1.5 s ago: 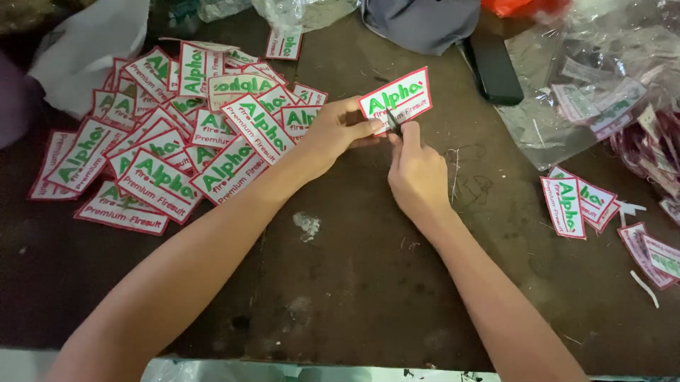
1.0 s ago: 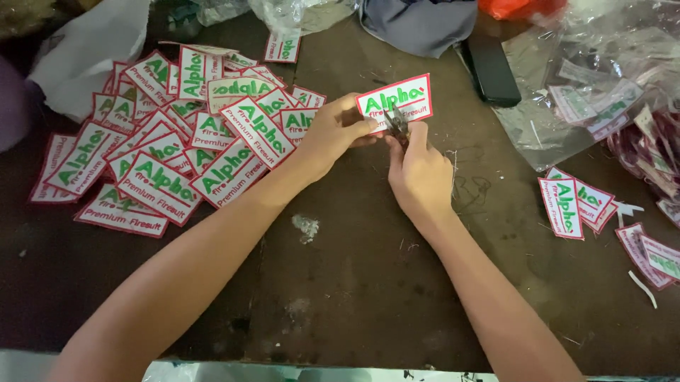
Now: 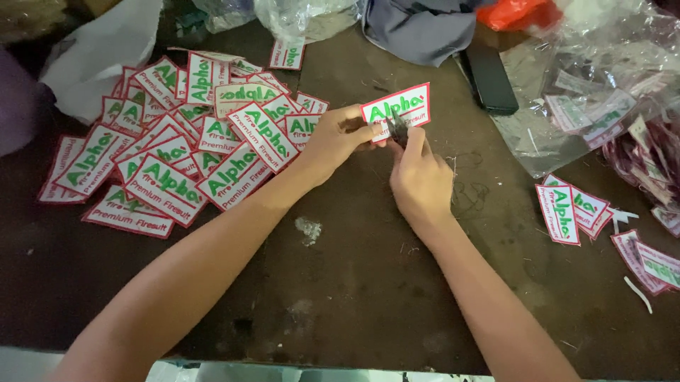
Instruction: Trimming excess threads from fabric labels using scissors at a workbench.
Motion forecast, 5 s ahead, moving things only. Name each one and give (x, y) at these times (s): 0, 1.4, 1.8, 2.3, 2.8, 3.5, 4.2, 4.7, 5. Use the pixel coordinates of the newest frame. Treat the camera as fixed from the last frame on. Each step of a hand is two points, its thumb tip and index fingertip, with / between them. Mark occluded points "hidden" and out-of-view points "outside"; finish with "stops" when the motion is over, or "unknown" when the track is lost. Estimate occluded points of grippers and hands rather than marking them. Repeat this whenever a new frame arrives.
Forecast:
right hand: (393, 145)/(411, 139) (390, 148)/(403, 141) (390, 148)/(400, 149) (392, 146)/(409, 146) stops

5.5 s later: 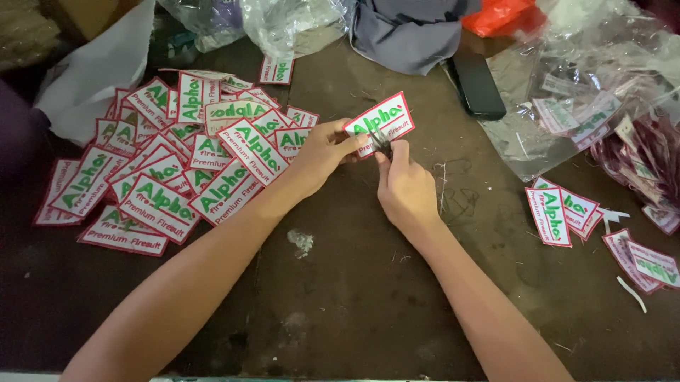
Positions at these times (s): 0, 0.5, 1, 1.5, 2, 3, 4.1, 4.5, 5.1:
small metal thread snips: (382, 144) (387, 143) (386, 143) (385, 143) (383, 143) (384, 147) (389, 148) (396, 143) (397, 145)
red-edged white Alpha label: (380, 123) (382, 123) (381, 127) (382, 130) (380, 129) (381, 127) (383, 132) (383, 129) (373, 143)
left hand: (372, 136)/(368, 125) (369, 135)/(367, 119) (369, 138)/(369, 128) (372, 138)/(372, 128) (372, 137)/(374, 125) (374, 141)/(373, 127) (374, 150)/(377, 142) (370, 144)/(375, 128) (364, 134)/(364, 137)
right hand: (379, 157)/(391, 153) (379, 153)/(396, 152) (381, 155)/(396, 152) (380, 155)/(397, 151) (383, 154)/(392, 155) (380, 156)/(396, 153) (386, 156)/(398, 158) (399, 156)/(408, 157) (385, 155)/(406, 140)

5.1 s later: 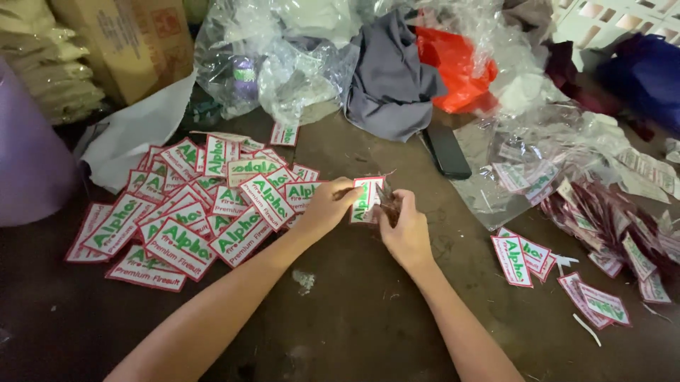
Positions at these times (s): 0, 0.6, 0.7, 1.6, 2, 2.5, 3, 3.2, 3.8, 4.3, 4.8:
small metal thread snips: (387, 202) (378, 203) (379, 204) (380, 201) (392, 190) (394, 196) (382, 202) (382, 201) (420, 192) (415, 204) (384, 197)
red-edged white Alpha label: (367, 199) (369, 205) (369, 206) (373, 206) (376, 215) (376, 209) (369, 218) (367, 220) (369, 211) (365, 218) (359, 205)
left hand: (359, 192)/(359, 195) (366, 195)/(368, 191) (362, 193)/(365, 191) (369, 200)/(372, 197) (372, 204)/(375, 198) (367, 198)/(366, 191) (367, 195)/(363, 191) (369, 197)/(365, 192) (364, 190)/(363, 185) (374, 221)/(369, 215) (374, 204)/(364, 185)
right hand: (377, 210)/(394, 198) (374, 211)/(388, 206) (373, 210)/(388, 207) (378, 208)/(390, 204) (394, 202)/(402, 199) (392, 204)/(408, 202) (382, 211)/(395, 210) (382, 211)/(394, 214) (406, 192)/(417, 193) (397, 201)/(393, 213) (384, 206)/(385, 216)

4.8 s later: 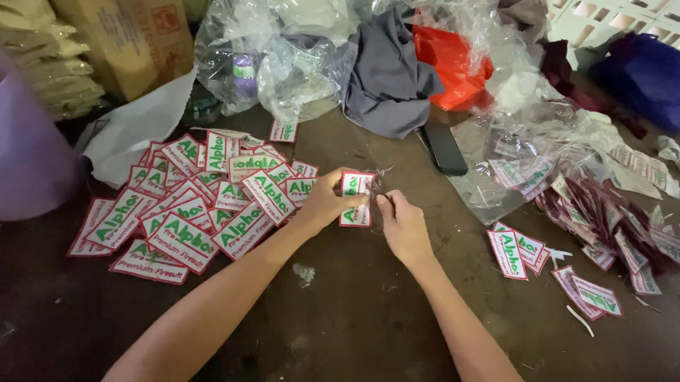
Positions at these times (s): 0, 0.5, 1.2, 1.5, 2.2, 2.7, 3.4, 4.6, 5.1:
small metal thread snips: (381, 191) (378, 194) (385, 189) (382, 195) (387, 193) (380, 197) (397, 207) (353, 132) (343, 191)
red-edged white Alpha label: (357, 198) (359, 201) (356, 196) (355, 197) (356, 195) (356, 194) (358, 208) (354, 167) (514, 251)
left hand: (372, 197)/(361, 179) (372, 201)/(364, 181) (369, 193)/(363, 187) (372, 198)/(365, 193) (361, 193)/(359, 196) (357, 189)/(358, 196) (364, 182)/(363, 207) (108, 212)/(80, 176) (326, 221)/(325, 209)
right hand: (382, 199)/(383, 210) (375, 201)/(384, 204) (383, 199)/(396, 199) (380, 201)/(393, 199) (386, 203)/(398, 198) (377, 207)/(393, 204) (375, 204)/(381, 206) (335, 144)/(350, 143) (324, 205)/(333, 190)

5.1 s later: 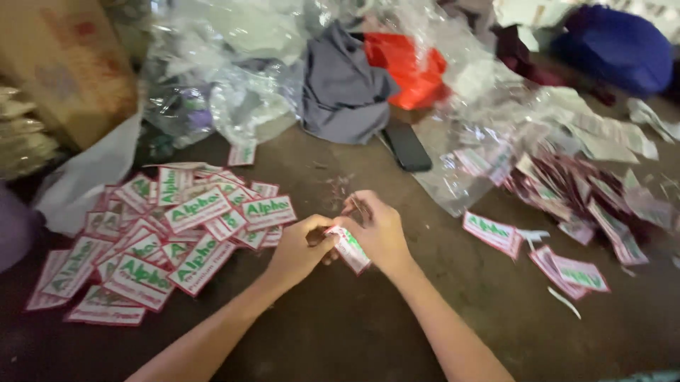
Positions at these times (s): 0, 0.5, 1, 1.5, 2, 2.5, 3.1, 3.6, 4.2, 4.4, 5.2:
small metal thread snips: (356, 208) (380, 241) (381, 230) (377, 233) (397, 221) (382, 233) (411, 218) (403, 227) (395, 226) (394, 220) (387, 230)
red-edged white Alpha label: (350, 247) (364, 222) (380, 214) (386, 218) (387, 221) (386, 215) (385, 214) (378, 226) (375, 230) (373, 234) (372, 228)
left hand: (337, 237)/(337, 226) (342, 223)/(354, 227) (352, 216)/(359, 212) (360, 224)/(368, 227) (364, 228)/(368, 221) (365, 228)/(368, 218) (361, 224)/(363, 210) (363, 224)/(364, 218) (368, 231)/(368, 230) (371, 234)/(372, 225) (363, 229)/(364, 227)
right hand: (336, 221)/(346, 207) (375, 256)/(379, 236) (382, 249)/(391, 232) (385, 244)/(390, 242) (398, 235)/(402, 226) (384, 246)/(390, 240) (403, 232)/(415, 223) (391, 236)/(417, 222) (394, 237)/(408, 234) (393, 235)/(405, 235) (381, 241)/(396, 244)

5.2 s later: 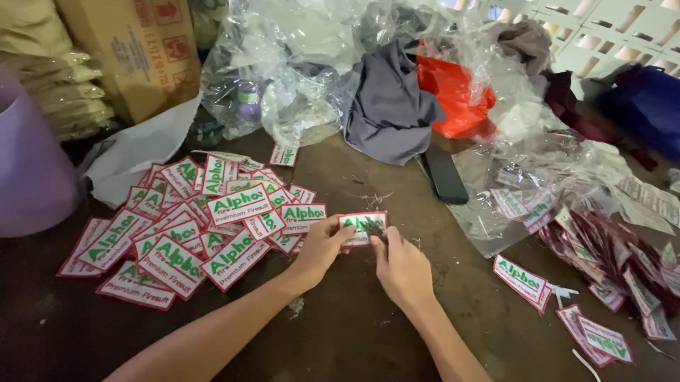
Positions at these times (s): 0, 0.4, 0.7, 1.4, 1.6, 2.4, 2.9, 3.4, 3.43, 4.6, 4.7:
red-edged white Alpha label: (362, 228) (365, 232) (366, 235) (367, 240) (367, 241) (367, 244) (369, 249) (370, 248) (370, 248) (368, 232) (370, 231)
left hand: (353, 230)/(354, 228) (353, 233)/(358, 232) (360, 230)/(361, 226) (359, 230)/(359, 227) (359, 232)/(358, 228) (360, 235)/(360, 231) (365, 238)/(361, 233) (363, 237)/(363, 233) (363, 237)/(363, 233) (353, 223)/(356, 220) (353, 224)/(355, 220)
right hand: (371, 241)/(384, 243) (376, 237)/(385, 245) (381, 240)/(396, 244) (380, 240)/(395, 243) (380, 240)/(394, 241) (383, 242)/(393, 242) stops

